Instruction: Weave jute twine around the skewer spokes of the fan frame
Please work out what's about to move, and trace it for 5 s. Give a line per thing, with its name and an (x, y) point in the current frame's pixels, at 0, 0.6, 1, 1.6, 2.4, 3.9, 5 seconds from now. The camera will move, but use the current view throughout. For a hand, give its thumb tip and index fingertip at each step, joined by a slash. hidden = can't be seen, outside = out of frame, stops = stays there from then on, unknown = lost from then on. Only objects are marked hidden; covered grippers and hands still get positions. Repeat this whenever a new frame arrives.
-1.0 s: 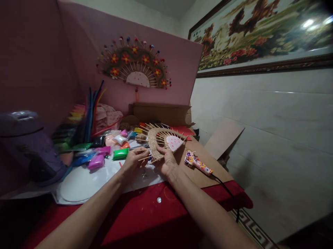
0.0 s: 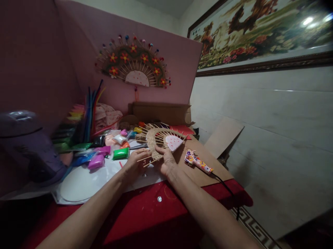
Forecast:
floral-patterned hot glue gun: (196, 160) (196, 160) (196, 160) (196, 160) (196, 160) (164, 153) (164, 152)
left hand: (152, 153)/(152, 154) (151, 154)/(151, 156) (151, 155)/(153, 156) (150, 157)/(152, 160) stops
right hand: (154, 147)/(154, 145) (154, 146)/(154, 145) (155, 145)/(154, 145) (157, 141)/(152, 148) (177, 156)/(176, 162) (163, 157)/(169, 166) (166, 157)/(171, 165)

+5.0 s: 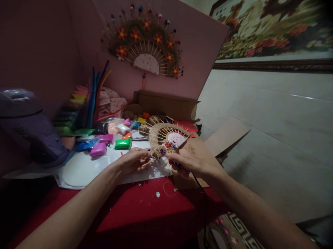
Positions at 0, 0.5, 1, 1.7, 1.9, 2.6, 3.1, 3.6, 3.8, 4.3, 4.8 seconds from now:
right hand: (171, 157)/(174, 165) (169, 155)/(174, 167) (168, 155)/(172, 167) (168, 154)/(172, 165) (168, 155)/(171, 165) (168, 156)/(171, 167) (167, 156)/(169, 167) (166, 158)/(169, 170) (166, 159)/(172, 174) (167, 159)/(173, 174) (164, 162)/(166, 168)

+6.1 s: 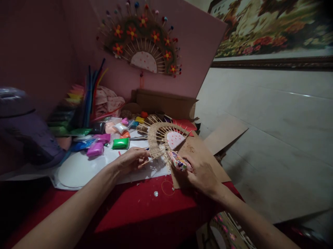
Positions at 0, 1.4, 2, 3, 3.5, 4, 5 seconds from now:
floral-patterned hot glue gun: (178, 163) (194, 158) stops
right hand: (184, 166)/(180, 160) (156, 165)/(150, 160) (158, 161)/(151, 157) (165, 157)/(155, 153) (162, 158)/(154, 153) (160, 153)/(152, 149) (162, 150)/(160, 162)

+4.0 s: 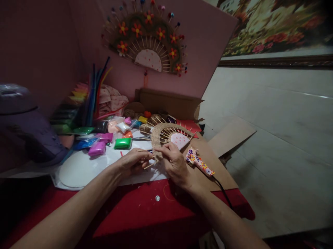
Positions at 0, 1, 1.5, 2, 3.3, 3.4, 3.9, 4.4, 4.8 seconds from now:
left hand: (153, 155)/(149, 162) (154, 150)/(154, 153) (155, 153)/(152, 156) (154, 152)/(152, 155) (156, 152)/(155, 154) stops
right hand: (163, 155)/(154, 150) (165, 152)/(163, 164) (159, 163)/(161, 162) (161, 161)/(162, 162) (165, 159)/(161, 158) (165, 159)/(161, 158) (165, 159)/(161, 158) (165, 158)/(161, 157) (165, 156)/(161, 152)

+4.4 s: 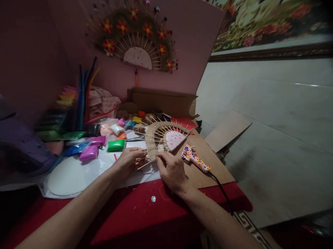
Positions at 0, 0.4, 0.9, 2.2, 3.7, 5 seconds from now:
twine-woven skewer fan frame: (164, 133) (164, 133) (164, 133) (164, 133) (164, 133) (156, 117)
left hand: (149, 153)/(147, 154) (149, 154)/(146, 153) (148, 153)/(147, 155) (149, 154)/(147, 154) (142, 145)/(144, 148) (139, 147)/(141, 149)
right hand: (159, 158)/(155, 157) (159, 156)/(154, 153) (155, 155)/(147, 152) (156, 155)/(146, 152) (178, 141)/(176, 132) (160, 133)/(158, 133)

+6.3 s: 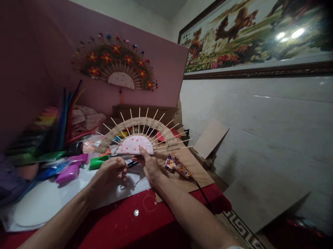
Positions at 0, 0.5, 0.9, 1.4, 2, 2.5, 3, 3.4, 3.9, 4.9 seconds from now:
twine-woven skewer fan frame: (138, 135) (138, 134) (137, 133) (138, 134) (138, 134) (141, 135) (138, 129) (128, 129) (121, 130) (121, 132)
left hand: (125, 164)/(124, 166) (120, 167)/(112, 175) (126, 167)/(114, 177) (124, 165)/(122, 169) (131, 164)/(130, 165) (131, 161)/(134, 164) (132, 141)/(134, 141) (141, 143)/(140, 151) (132, 143)/(131, 142) (133, 144)/(133, 142)
right hand: (140, 148)/(139, 148) (139, 149)/(138, 148) (138, 150)/(137, 150) (139, 149)/(139, 145) (141, 148)/(140, 149) (145, 147)/(144, 145) (145, 146)/(144, 144) (140, 151)/(138, 148) (158, 163)/(159, 160) (170, 159)/(166, 160)

